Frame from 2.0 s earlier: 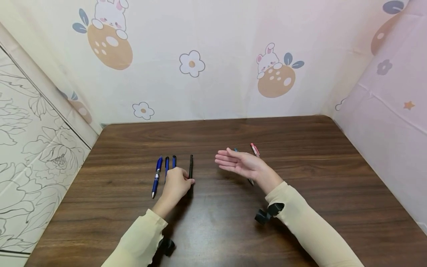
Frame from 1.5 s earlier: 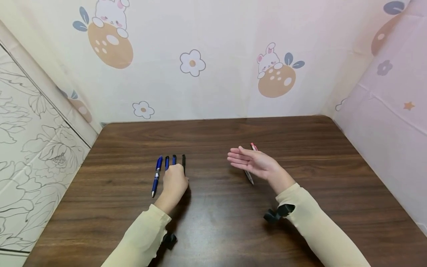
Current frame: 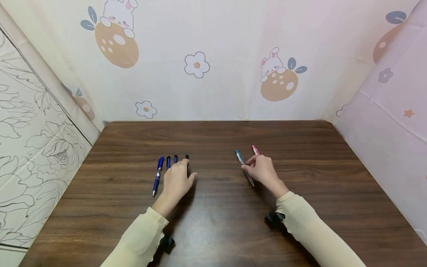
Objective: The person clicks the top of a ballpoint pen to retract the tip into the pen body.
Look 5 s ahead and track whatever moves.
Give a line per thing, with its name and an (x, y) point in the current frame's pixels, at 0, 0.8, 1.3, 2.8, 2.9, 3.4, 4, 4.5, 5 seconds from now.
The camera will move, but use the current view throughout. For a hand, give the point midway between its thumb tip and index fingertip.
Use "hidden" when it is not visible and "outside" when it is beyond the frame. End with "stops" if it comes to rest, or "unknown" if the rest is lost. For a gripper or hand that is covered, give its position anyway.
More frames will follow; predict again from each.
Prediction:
clear pen with teal top: (245, 168) (243, 169) (234, 173) (220, 171) (220, 171) (217, 172) stops
left hand: (199, 168) (204, 167) (207, 165) (213, 157) (213, 156) (217, 151) (219, 148) stops
right hand: (252, 167) (249, 171) (239, 174) (222, 174) (222, 174) (220, 176) stops

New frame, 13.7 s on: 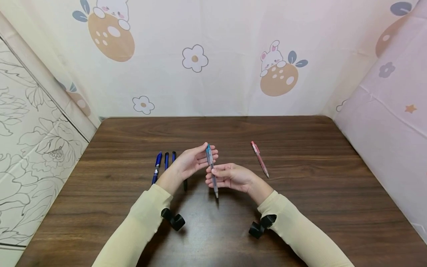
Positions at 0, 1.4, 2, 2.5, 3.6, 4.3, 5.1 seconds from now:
clear pen with teal top: (213, 171) (206, 170) (203, 172) (201, 172) (201, 173) stops
pink-red click pen: (260, 159) (260, 159) (260, 159) (260, 159) (261, 158) (253, 161) (238, 163)
left hand: (217, 146) (210, 158) (208, 160) (206, 162) (206, 165) (204, 164) (206, 159)
right hand: (215, 173) (229, 170) (252, 162) (269, 156) (267, 162) (259, 163) (243, 166)

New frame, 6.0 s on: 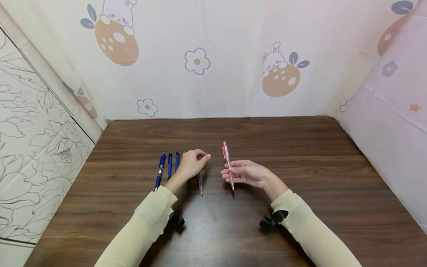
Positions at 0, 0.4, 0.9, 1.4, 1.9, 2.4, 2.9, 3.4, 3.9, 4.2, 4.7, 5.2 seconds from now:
pink-red click pen: (229, 165) (226, 168) (223, 170) (221, 172) (220, 173) stops
left hand: (215, 157) (218, 152) (220, 148) stops
right hand: (232, 170) (229, 172) (225, 174) (223, 176) (222, 175) stops

